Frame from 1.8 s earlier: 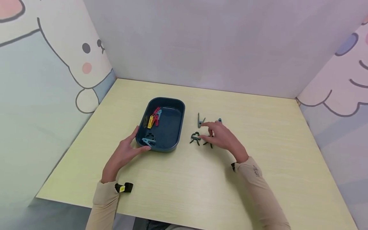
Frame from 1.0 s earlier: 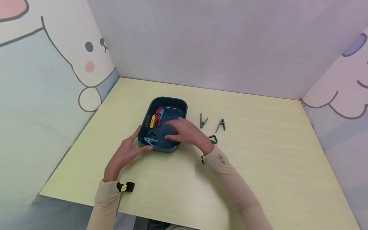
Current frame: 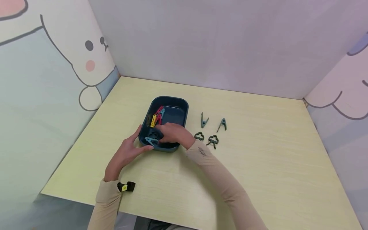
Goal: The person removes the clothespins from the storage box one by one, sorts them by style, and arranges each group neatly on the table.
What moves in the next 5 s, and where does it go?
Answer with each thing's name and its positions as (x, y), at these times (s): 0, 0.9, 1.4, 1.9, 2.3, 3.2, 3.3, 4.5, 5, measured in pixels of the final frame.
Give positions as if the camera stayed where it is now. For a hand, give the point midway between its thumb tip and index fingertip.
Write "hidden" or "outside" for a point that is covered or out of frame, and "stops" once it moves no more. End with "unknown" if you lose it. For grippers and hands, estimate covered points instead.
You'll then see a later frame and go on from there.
dark green cloud-shaped clip: (153, 135) (154, 135) (158, 134) (161, 130) (169, 128) (210, 131) (213, 132) (228, 142) (228, 142)
right hand: (155, 138) (154, 140) (158, 136) (161, 132) (170, 130) (213, 135) (215, 135) (232, 143) (210, 128)

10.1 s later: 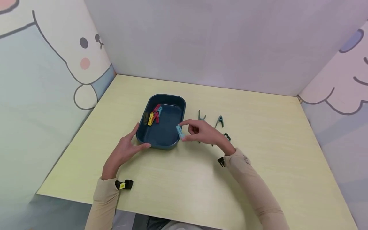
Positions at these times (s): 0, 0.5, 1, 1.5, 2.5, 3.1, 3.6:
light blue clothespin: (180, 132) (192, 146) (193, 150) stops
right hand: (180, 133) (191, 149) (193, 154) (194, 156) (196, 134) (178, 111) unknown

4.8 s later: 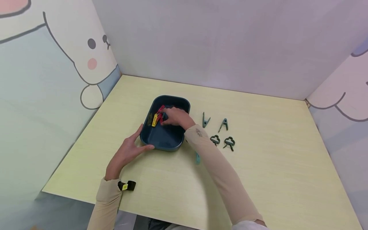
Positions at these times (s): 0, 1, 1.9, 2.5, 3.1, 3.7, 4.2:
red clothespin: (160, 118) (160, 119) (160, 119) (170, 117) (187, 123) (203, 138) (209, 151)
right hand: (159, 118) (159, 120) (159, 120) (171, 119) (189, 126) (206, 141) (211, 154)

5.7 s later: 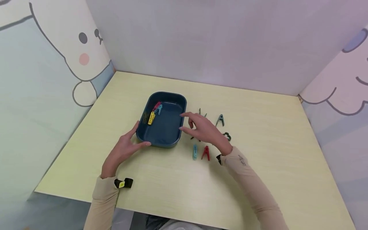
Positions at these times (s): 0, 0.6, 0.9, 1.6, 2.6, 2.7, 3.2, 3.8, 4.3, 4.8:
yellow clothespin: (151, 118) (151, 118) (151, 118) (151, 118) (152, 117) (151, 117) (151, 117) (151, 117) (153, 116) (166, 118)
right hand: (180, 124) (152, 115) (150, 116) (149, 114) (150, 117) (150, 117) (150, 118) (150, 118) (151, 116) (165, 118)

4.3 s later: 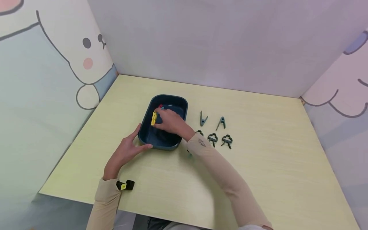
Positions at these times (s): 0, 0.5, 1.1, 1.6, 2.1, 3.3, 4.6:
yellow clothespin: (154, 118) (167, 120) (206, 128) (219, 146) (219, 154) (216, 157) (216, 157)
right hand: (152, 118) (166, 121) (207, 130) (220, 148) (221, 158) (204, 118) (167, 103)

